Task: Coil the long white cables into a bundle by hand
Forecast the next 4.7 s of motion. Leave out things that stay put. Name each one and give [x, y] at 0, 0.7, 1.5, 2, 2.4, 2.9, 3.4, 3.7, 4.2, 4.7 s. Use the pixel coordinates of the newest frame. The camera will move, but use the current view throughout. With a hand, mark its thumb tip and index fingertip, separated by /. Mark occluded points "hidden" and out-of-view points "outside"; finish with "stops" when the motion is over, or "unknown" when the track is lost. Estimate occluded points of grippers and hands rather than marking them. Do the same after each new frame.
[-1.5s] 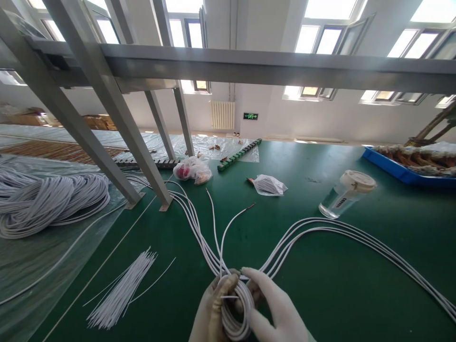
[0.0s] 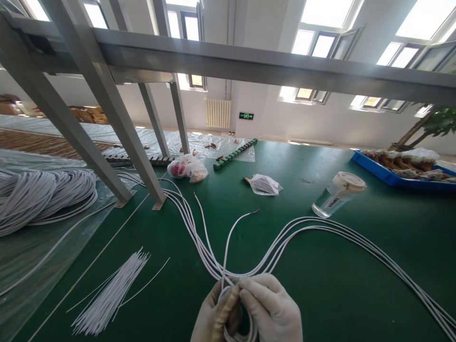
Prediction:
coiled white cable: [239, 315] [233, 312] [234, 311] [235, 310] [240, 300] [233, 307] [239, 309] stops
white twist tie: [237, 288] [247, 284] [240, 296] [247, 300] [250, 289] [249, 287] [252, 294] [253, 289] [252, 292] [254, 286]
left hand: [236, 280]/[241, 283] [239, 290]/[236, 284] unknown
right hand: [245, 292]/[239, 281] [251, 276]/[242, 275] [243, 296]/[243, 299] [249, 301]/[253, 310] [247, 290]/[253, 296] [254, 285]/[247, 276] [249, 295]/[260, 306] [255, 274]/[255, 284] [252, 289]/[257, 303] [261, 287]/[253, 282]

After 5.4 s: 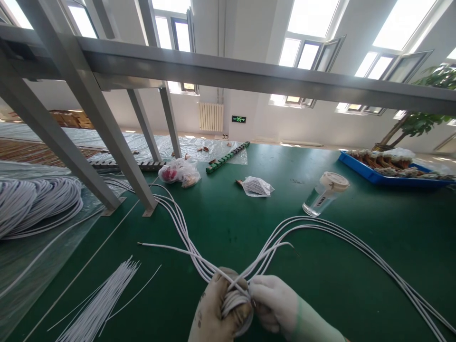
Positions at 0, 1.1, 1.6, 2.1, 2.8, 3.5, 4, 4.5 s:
coiled white cable: [237, 306] [233, 299] [241, 290] [249, 292] [247, 290] [253, 292] [242, 313] [243, 315]
left hand: [252, 297]/[247, 288] [234, 274]/[234, 268] unknown
right hand: [247, 285]/[250, 300] [255, 291]/[255, 265] [244, 304]/[240, 298] [253, 287]/[247, 299] [254, 287]/[246, 291] [261, 287]/[252, 292] unknown

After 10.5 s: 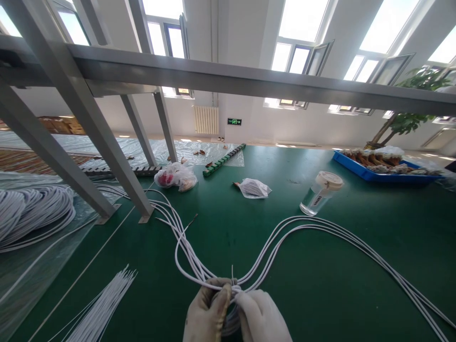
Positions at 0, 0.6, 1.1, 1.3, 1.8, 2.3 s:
white twist tie: [232, 278] [240, 289] [243, 294] [241, 297] [236, 297] [240, 298]
left hand: [226, 280]/[226, 284] [239, 287]/[237, 291] [238, 296]/[234, 295] [233, 298]/[231, 297] unknown
right hand: [241, 305]/[233, 302] [249, 297]/[239, 291] [247, 280]/[239, 281] [248, 275]/[235, 274] [238, 298]/[240, 305] [241, 300]/[244, 308]

